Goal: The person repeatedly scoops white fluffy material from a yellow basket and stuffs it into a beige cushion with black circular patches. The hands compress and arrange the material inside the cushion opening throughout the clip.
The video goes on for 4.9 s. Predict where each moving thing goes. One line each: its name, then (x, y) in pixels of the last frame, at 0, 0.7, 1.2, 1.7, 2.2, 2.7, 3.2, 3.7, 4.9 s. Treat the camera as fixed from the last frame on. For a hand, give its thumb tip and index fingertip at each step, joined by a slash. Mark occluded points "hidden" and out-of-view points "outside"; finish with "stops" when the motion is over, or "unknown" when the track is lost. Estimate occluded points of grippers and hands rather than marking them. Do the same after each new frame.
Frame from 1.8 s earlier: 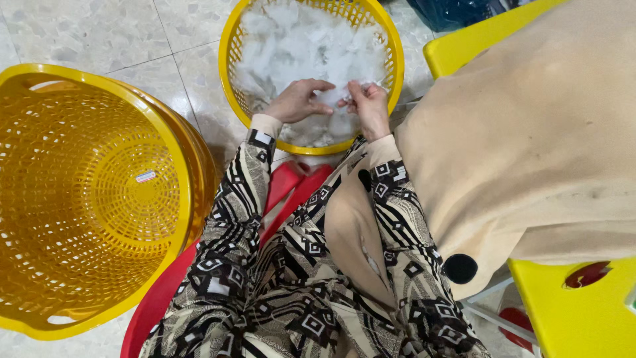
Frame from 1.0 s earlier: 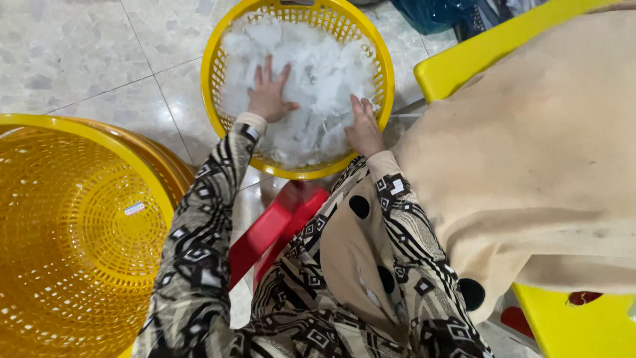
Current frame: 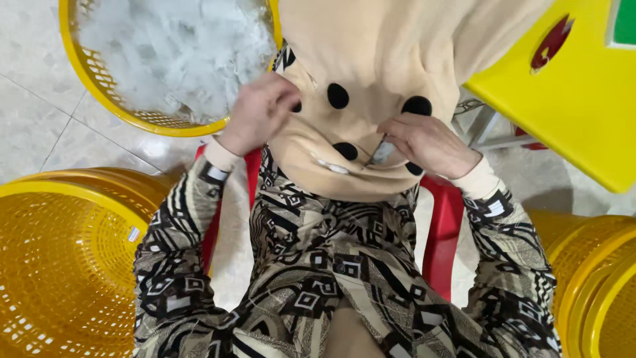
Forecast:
beige cushion cover with black round patches: (373, 85) (391, 104) (392, 97) (407, 92) (391, 89) (383, 82) (367, 70) (372, 79) (364, 75)
stringy white stuffing clump: hidden hidden hidden (390, 132) (368, 139) (308, 102) hidden hidden hidden
left hand: (290, 102)/(289, 98) (386, 156)/(405, 151) (384, 156)/(399, 118) (380, 144)/(393, 114) (368, 134)/(374, 128) (298, 78)/(302, 73) (199, 74)/(162, 31) (369, 163)/(344, 91) (353, 142)/(339, 107)
right hand: (392, 143)/(381, 133) (424, 157)/(446, 137) (429, 141)/(430, 137) (432, 147)/(441, 138) (385, 150)/(382, 127) (392, 152)/(387, 140) (398, 146)/(388, 122) (384, 129)/(370, 112) (373, 135)/(385, 103)

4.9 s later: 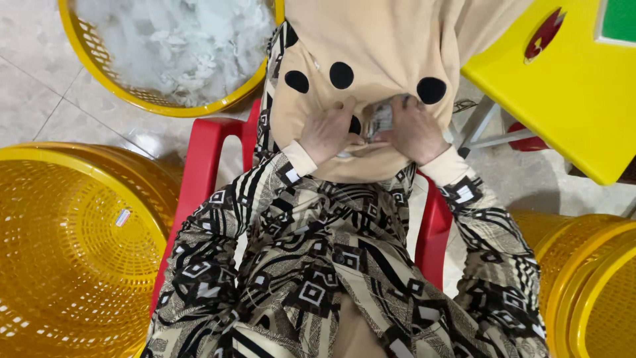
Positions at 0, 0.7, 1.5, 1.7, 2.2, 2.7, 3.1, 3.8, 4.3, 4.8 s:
beige cushion cover with black round patches: (378, 72) (380, 70) (384, 39) (374, 54) (380, 76) (380, 76) (388, 75) (385, 77) (381, 78) (388, 76)
white stuffing clump: (383, 119) (403, 112) hidden hidden hidden hidden hidden hidden hidden hidden
white stuffing clump: hidden hidden hidden hidden (387, 104) (379, 115) (391, 121) (392, 130) (388, 130) (358, 104)
left hand: (362, 141)/(350, 104) (372, 143)/(359, 90) (354, 123)/(349, 99) (358, 113)/(369, 98) (381, 119)/(388, 116) (365, 136)/(374, 130) (376, 121)/(392, 115) (388, 145)/(394, 114) (376, 141)/(389, 125) (340, 85)/(348, 80)
right hand: (382, 135)/(396, 103) (404, 117)/(396, 94) (322, 68)/(312, 55) (391, 136)/(390, 123) (401, 156)/(410, 150) (408, 163)/(413, 159) (409, 164)/(414, 159) (381, 142)/(416, 92) (385, 136)/(407, 93) (383, 139)/(399, 106)

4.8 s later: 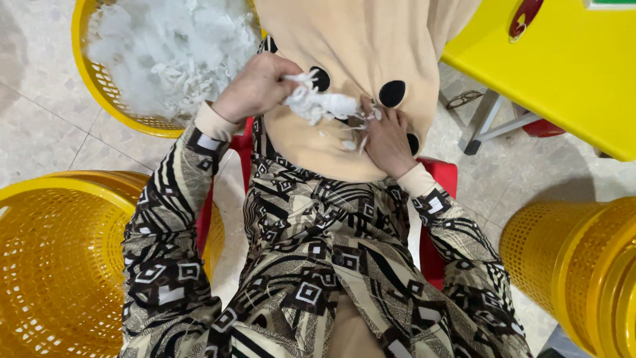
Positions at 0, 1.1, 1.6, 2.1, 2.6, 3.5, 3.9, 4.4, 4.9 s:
beige cushion cover with black round patches: (353, 72) (348, 66) (355, 67) (352, 59) (348, 52) (351, 38) (361, 62) (370, 65) (362, 45)
white stuffing clump: hidden hidden (360, 110) (374, 81) (337, 42) hidden hidden hidden hidden
white stuffing clump: hidden hidden hidden hidden hidden hidden (366, 107) (361, 110) (365, 87)
left hand: (298, 86)/(306, 80) (321, 133)/(320, 94) (329, 170)/(316, 105) (329, 169)/(313, 104) (330, 169)/(315, 104) (331, 154)/(312, 98) (328, 127)/(316, 120) (302, 109)/(297, 109) (301, 106)/(295, 108)
right hand: (359, 133)/(368, 99) (338, 139)/(342, 127) (371, 123)/(369, 106) (372, 74)/(370, 61) (337, 24)/(333, 5) (309, 82)/(294, 73) (371, 120)/(376, 103) (376, 114)/(367, 105) (373, 80)/(368, 72)

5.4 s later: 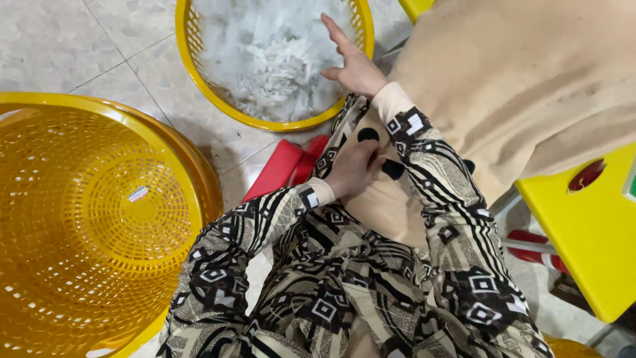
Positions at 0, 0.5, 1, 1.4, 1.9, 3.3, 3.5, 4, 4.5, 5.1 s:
beige cushion cover with black round patches: (477, 109) (451, 151) (435, 157) (443, 162) (435, 154) (437, 155) (433, 150) (439, 137) (446, 139) (458, 136)
white stuffing clump: hidden hidden hidden hidden hidden hidden hidden (404, 182) (448, 177) hidden
left hand: (382, 158)/(378, 156) (394, 186)/(402, 171) (414, 192)/(418, 191) (412, 201)/(412, 192) (411, 205)/(423, 190) (414, 190)/(408, 183) (412, 176)/(414, 170) (381, 199)/(393, 140) (390, 201)/(393, 136) (391, 198)/(390, 141)
right hand: (320, 72)/(321, 13) (442, 213)/(451, 200) (423, 233)/(447, 204) (422, 232)/(454, 202) (412, 209)/(429, 182) (432, 218)/(445, 195) (422, 214)/(430, 190) (413, 184)/(404, 171) (450, 184)/(449, 167) (400, 103)/(406, 69)

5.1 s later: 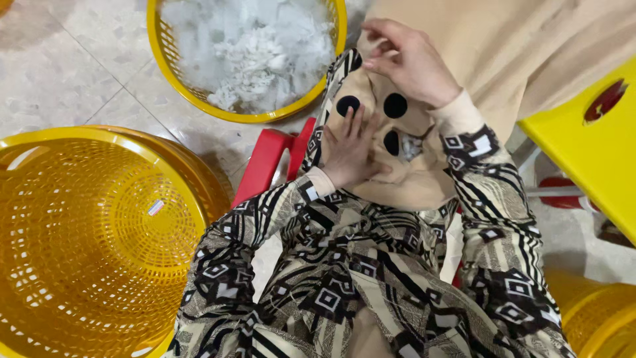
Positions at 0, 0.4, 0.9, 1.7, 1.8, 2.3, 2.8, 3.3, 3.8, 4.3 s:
beige cushion cover with black round patches: (447, 89) (442, 106) (430, 104) (411, 102) (417, 108) (411, 102) (424, 87) (433, 97) (431, 96) (429, 91)
left hand: (388, 169)/(376, 110) (394, 127)/(386, 116) (349, 107)/(350, 110) (333, 82)/(346, 75) (322, 72)/(342, 65) (324, 88)/(316, 74) (359, 139)/(336, 108) (354, 160)/(354, 124) (379, 180)/(375, 98) (403, 159)/(414, 113)
right hand: (369, 67)/(367, 29) (412, 149)/(421, 139) (407, 148)/(407, 123) (468, 141)/(469, 128) (486, 146)/(494, 129) (444, 177)/(484, 147) (441, 160)/(465, 163) (426, 178)/(426, 153) (398, 169)/(425, 133) (416, 149)/(417, 138)

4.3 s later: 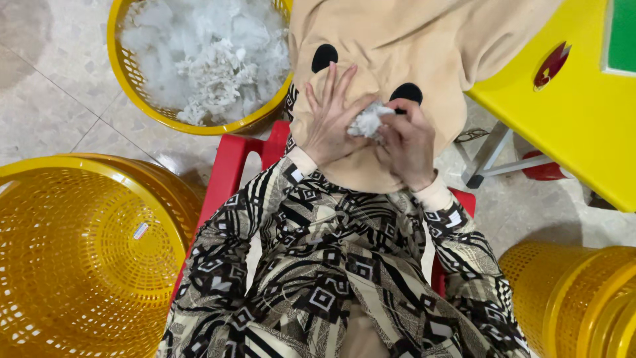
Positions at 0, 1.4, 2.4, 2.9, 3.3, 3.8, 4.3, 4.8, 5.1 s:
beige cushion cover with black round patches: (388, 75) (392, 54) (396, 82) (391, 74) (391, 80) (396, 87) (400, 79) (408, 65) (432, 50)
white stuffing clump: hidden (372, 99) (354, 83) (209, 16) hidden hidden hidden hidden hidden
white stuffing clump: hidden hidden hidden hidden hidden (360, 139) (373, 130) (352, 65) hidden
left hand: (374, 145)/(376, 98) (371, 129)/(385, 93) (347, 89)/(359, 75) (207, 27)/(199, 22) (260, 30)/outside (354, 172)/(374, 92) (356, 169)/(365, 85) (366, 169)/(368, 91) (364, 169)/(367, 94)
right hand: (383, 133)/(382, 122) (388, 126)/(414, 73) (376, 142)/(393, 101) (379, 150)/(396, 105) (378, 155)/(397, 113) (357, 148)/(378, 116) (394, 140)/(388, 128) (367, 71)/(359, 56) (249, 84)/(208, 21)

